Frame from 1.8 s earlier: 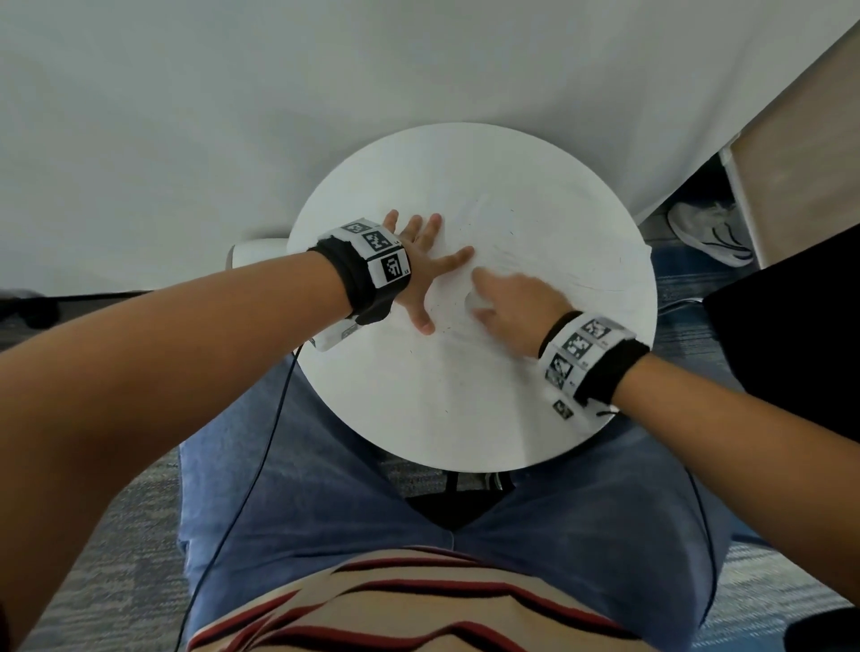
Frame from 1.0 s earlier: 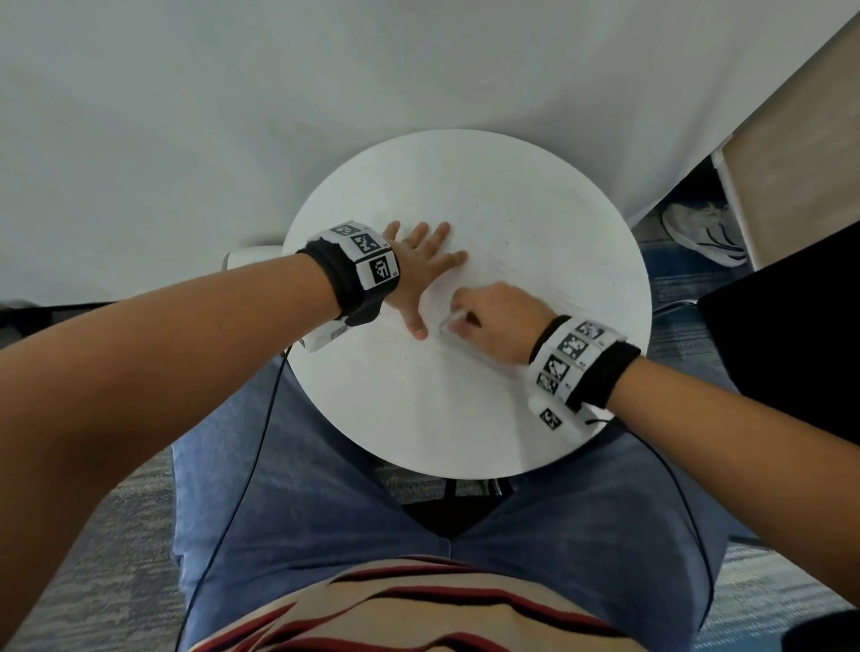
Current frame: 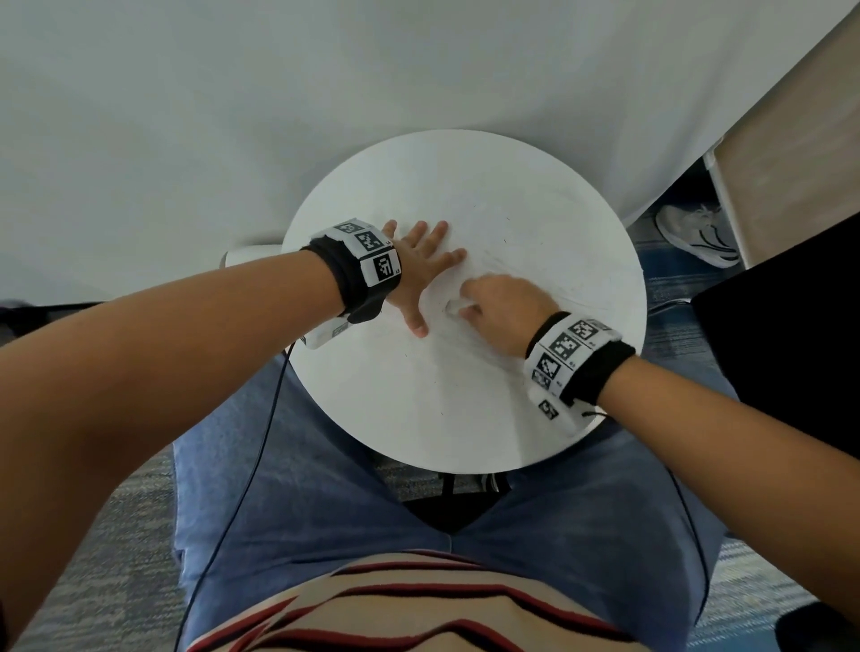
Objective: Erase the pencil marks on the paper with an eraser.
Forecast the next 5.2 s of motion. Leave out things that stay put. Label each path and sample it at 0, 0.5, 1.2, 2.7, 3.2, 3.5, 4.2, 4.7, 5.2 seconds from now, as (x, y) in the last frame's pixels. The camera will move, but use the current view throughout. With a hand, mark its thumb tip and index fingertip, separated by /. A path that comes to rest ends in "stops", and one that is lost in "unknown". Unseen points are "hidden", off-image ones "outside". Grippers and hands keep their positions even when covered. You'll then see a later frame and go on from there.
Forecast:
small white eraser: (457, 307) (439, 339) (440, 336) (457, 319) (452, 311) (442, 324) (439, 324) (449, 308) (449, 317)
left hand: (419, 337)/(458, 246) (417, 337)/(458, 246) (417, 339)/(457, 247) (408, 325)/(447, 238) stops
right hand: (457, 303)/(461, 301) (456, 342)/(450, 336) (445, 335)/(442, 329) (455, 319)/(460, 307) (452, 309)/(450, 312) (447, 323)/(436, 332) (443, 324)/(430, 324) (469, 310)/(464, 304) (450, 317)/(441, 312)

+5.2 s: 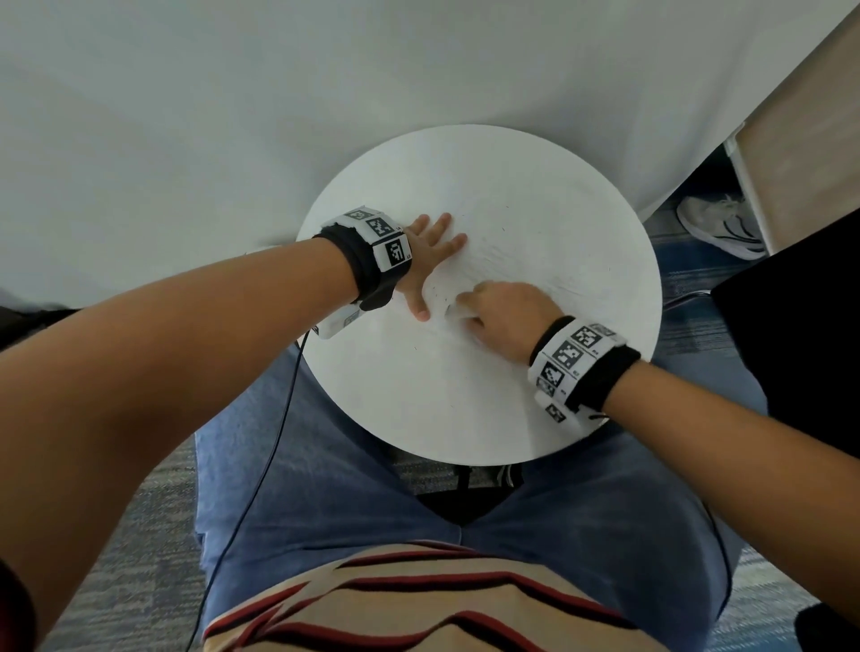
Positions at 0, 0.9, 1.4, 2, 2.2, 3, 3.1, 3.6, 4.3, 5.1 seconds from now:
small white eraser: (460, 311) (455, 330) (493, 295) (458, 334) (476, 299) (462, 328) (486, 297) (461, 336) (455, 336) (484, 296)
right hand: (461, 310)/(452, 306) (463, 331)/(454, 330) (489, 294)/(499, 296) (459, 339)/(466, 321) (478, 303)/(481, 283) (461, 329)/(471, 318) (485, 301)/(494, 291) (461, 339)/(464, 321) (456, 341)/(459, 327) (480, 299)/(486, 289)

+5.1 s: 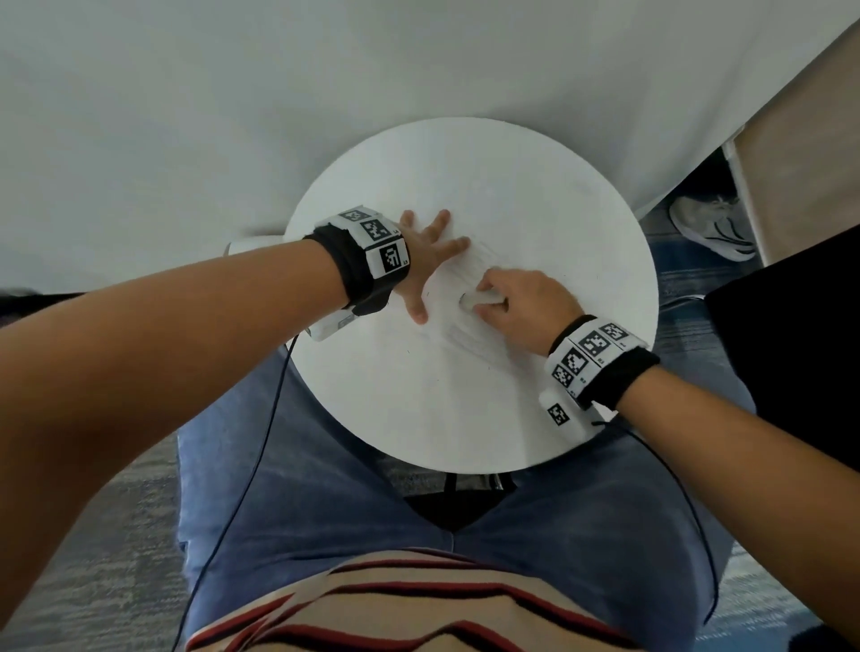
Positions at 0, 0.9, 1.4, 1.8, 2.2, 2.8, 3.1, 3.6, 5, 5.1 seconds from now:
small white eraser: (480, 298) (459, 337) (472, 306) (461, 333) (462, 337) (460, 340) (462, 350) (489, 302) (494, 303) (469, 348)
right hand: (476, 301)/(482, 291) (456, 336)/(462, 322) (469, 311)/(479, 293) (463, 335)/(467, 316) (461, 338)/(468, 320) (466, 339)/(468, 323) (463, 348)/(465, 326) (481, 304)/(494, 293) (491, 307)/(498, 292) (470, 347)/(472, 329)

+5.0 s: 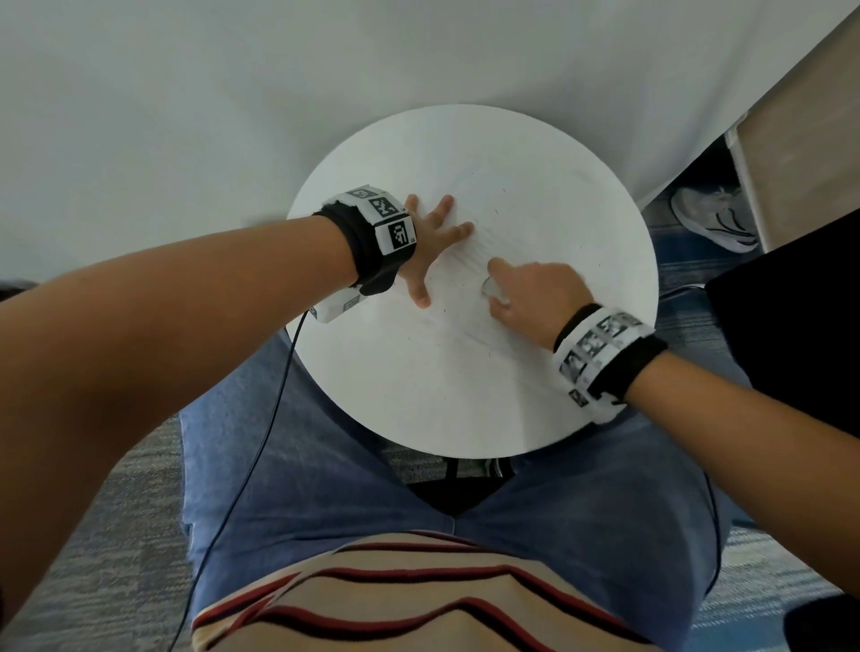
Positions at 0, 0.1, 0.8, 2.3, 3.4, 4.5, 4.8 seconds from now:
small white eraser: (493, 290) (468, 335) (477, 290) (474, 302) (482, 291) (457, 327) (461, 310)
left hand: (417, 307)/(467, 224) (417, 307)/(466, 225) (419, 315)/(467, 224) (418, 313)/(467, 223) (420, 314)/(467, 223) (421, 314)/(478, 238) (424, 314)/(478, 236)
right hand: (490, 294)/(498, 280) (469, 334)/(472, 316) (480, 292)/(485, 277) (469, 303)/(482, 289) (484, 291)/(490, 276) (462, 325)/(463, 302) (467, 309)/(467, 288)

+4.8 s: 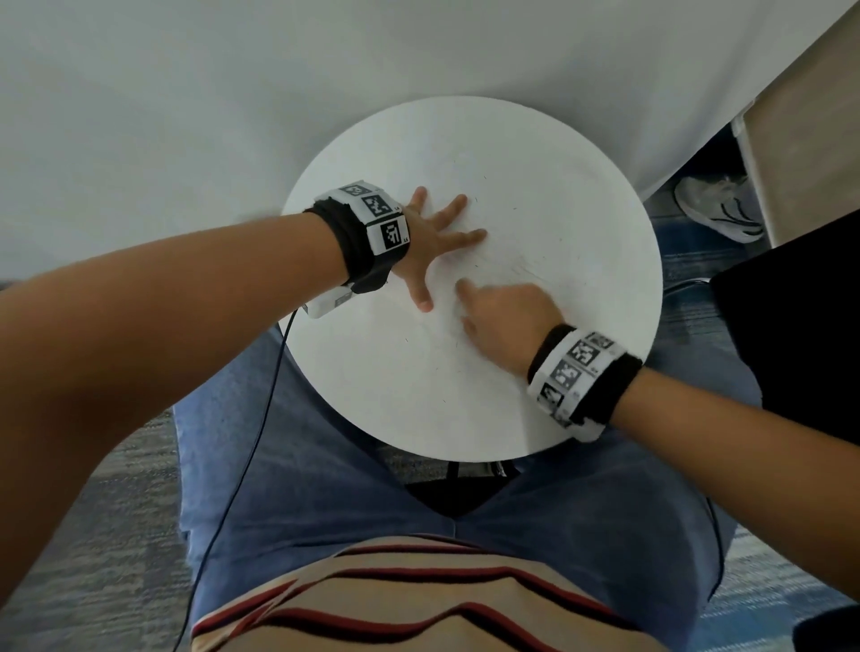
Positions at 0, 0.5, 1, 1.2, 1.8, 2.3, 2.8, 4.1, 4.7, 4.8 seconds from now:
small white eraser: (461, 309) (473, 308) (461, 321) (483, 302) (468, 331) (481, 307) (476, 313) (440, 342) (445, 340) (450, 335)
right hand: (467, 308)/(466, 286) (470, 308)/(476, 291) (467, 318)/(467, 298) (477, 304)/(487, 288) (465, 330)/(470, 310) (487, 308)/(487, 293) (467, 318)/(471, 303) (440, 341)/(440, 326) (448, 338)/(453, 324) (445, 331)/(454, 320)

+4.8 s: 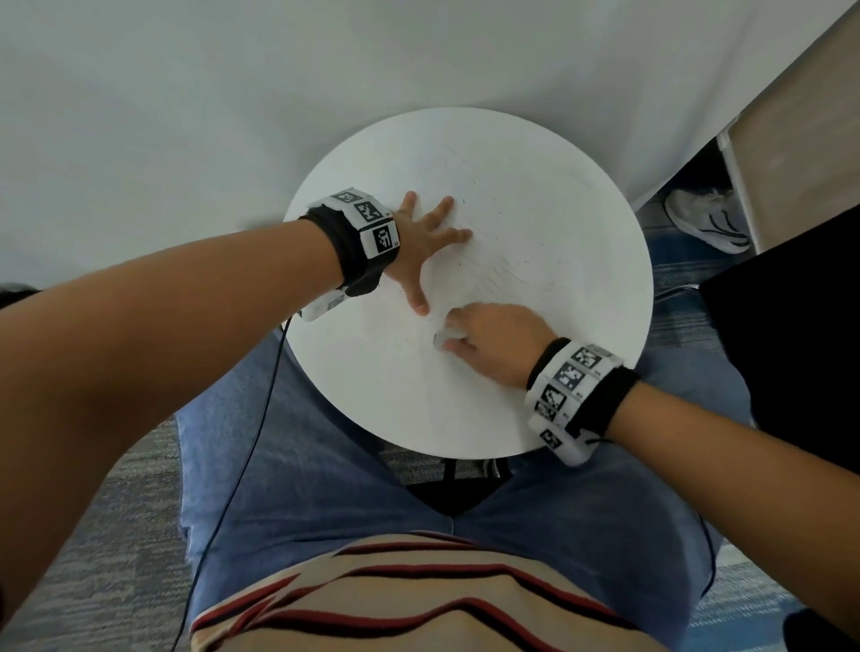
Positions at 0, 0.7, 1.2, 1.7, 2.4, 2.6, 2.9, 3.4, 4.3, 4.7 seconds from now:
small white eraser: (449, 336) (455, 324) (477, 288) (442, 326) (465, 321) (455, 325) (463, 312) (480, 295) (489, 287) (490, 283)
left hand: (419, 317)/(464, 232) (424, 322)/(460, 225) (427, 319)/(460, 222) (428, 318)/(461, 222) (426, 319)/(460, 223) (426, 320)/(460, 223) (427, 319)/(461, 224) (426, 318)/(461, 223) (435, 325)/(462, 224) (435, 325)/(461, 225)
right hand: (443, 332)/(452, 322) (452, 325)/(461, 318) (472, 291)/(481, 280) (443, 330)/(444, 308) (460, 321)/(464, 303) (461, 322)/(455, 296) (461, 309)/(471, 305) (468, 295)/(485, 295) (483, 294)/(490, 285) (481, 289)/(487, 277)

